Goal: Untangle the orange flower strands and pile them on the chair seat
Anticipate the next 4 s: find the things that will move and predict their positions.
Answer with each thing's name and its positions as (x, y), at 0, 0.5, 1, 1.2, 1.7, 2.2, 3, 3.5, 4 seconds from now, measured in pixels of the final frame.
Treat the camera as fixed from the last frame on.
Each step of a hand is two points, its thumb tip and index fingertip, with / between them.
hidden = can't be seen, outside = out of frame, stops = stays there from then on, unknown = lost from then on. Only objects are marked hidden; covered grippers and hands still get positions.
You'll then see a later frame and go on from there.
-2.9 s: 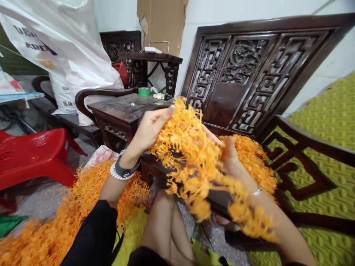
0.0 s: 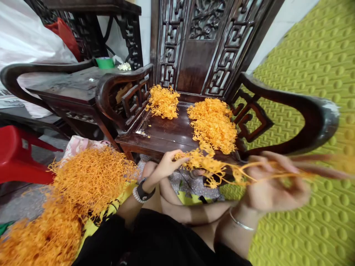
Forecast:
tangled bunch of orange flower strands: (216, 167) (185, 185) (181, 201) (192, 178) (203, 173) (195, 204) (186, 211) (191, 216) (186, 172)
left hand: (190, 158)/(182, 161) (175, 164)/(175, 166) (167, 157)/(167, 156) (160, 158)/(160, 159) (199, 190)/(196, 164) (209, 186)/(204, 196) (196, 197)/(182, 212) (191, 213)/(170, 228) (181, 166)/(186, 170)

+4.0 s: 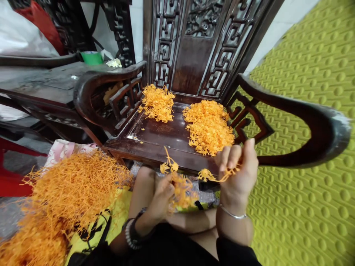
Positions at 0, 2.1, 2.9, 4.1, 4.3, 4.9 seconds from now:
tangled bunch of orange flower strands: (180, 188) (187, 173) (179, 214) (185, 143) (194, 133) (186, 125)
small bundle of orange stems: (219, 175) hidden (231, 193) (336, 223) (266, 188) (269, 195)
left hand: (175, 184)/(181, 184) (189, 173)/(192, 193) (173, 195)/(167, 222) (208, 143)/(214, 141) (208, 127)/(209, 125) (204, 109)/(194, 117)
right hand: (255, 135)/(235, 168) (214, 124)/(219, 124) (268, 165)/(256, 191) outside/(326, 224) (281, 172)/(270, 183) (275, 183)/(276, 191)

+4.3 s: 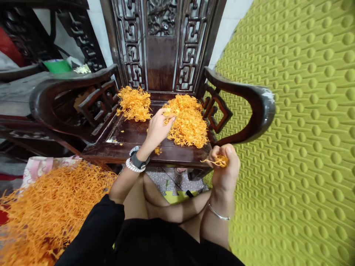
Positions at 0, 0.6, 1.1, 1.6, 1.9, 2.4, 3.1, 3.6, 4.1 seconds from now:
tangled bunch of orange flower strands: (165, 126) (160, 120) (145, 122) stops
small bundle of orange stems: (219, 160) (225, 167) (228, 176) (193, 176) (182, 182) (167, 188) (244, 179) (178, 192) (154, 197)
left hand: (174, 117)/(176, 116) (171, 102)/(164, 111) (141, 105)/(130, 104) (154, 136)/(155, 128) (175, 186)/(175, 172) (163, 187)/(160, 189) (145, 192)/(138, 212) (125, 183)/(132, 188) (130, 203)/(131, 211)
right hand: (226, 144)/(223, 156) (227, 155)/(231, 162) (228, 165)/(232, 171) (186, 175)/(191, 171) (172, 177)/(176, 187) (157, 188)/(161, 195) (249, 174)/(225, 191) (140, 206)/(143, 201) (148, 194)/(151, 200)

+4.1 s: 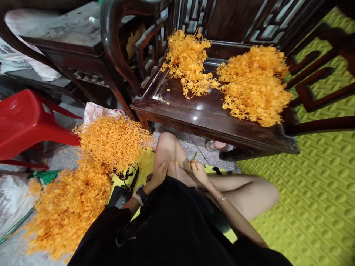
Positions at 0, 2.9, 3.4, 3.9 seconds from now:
tangled bunch of orange flower strands: (199, 83) outside outside (342, 161)

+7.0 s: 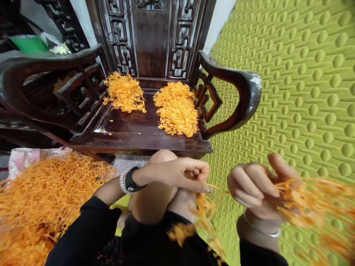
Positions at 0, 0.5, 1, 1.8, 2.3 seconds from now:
tangled bunch of orange flower strands: (305, 203) (350, 211) outside (344, 213) (231, 211)
left hand: (212, 192)/(201, 185) (204, 187)/(182, 196) (178, 122)/(180, 119) (225, 166)/(215, 178) (206, 202)/(186, 198)
right hand: (275, 151)/(273, 191) outside/(347, 204) outside outside/(316, 192) unknown

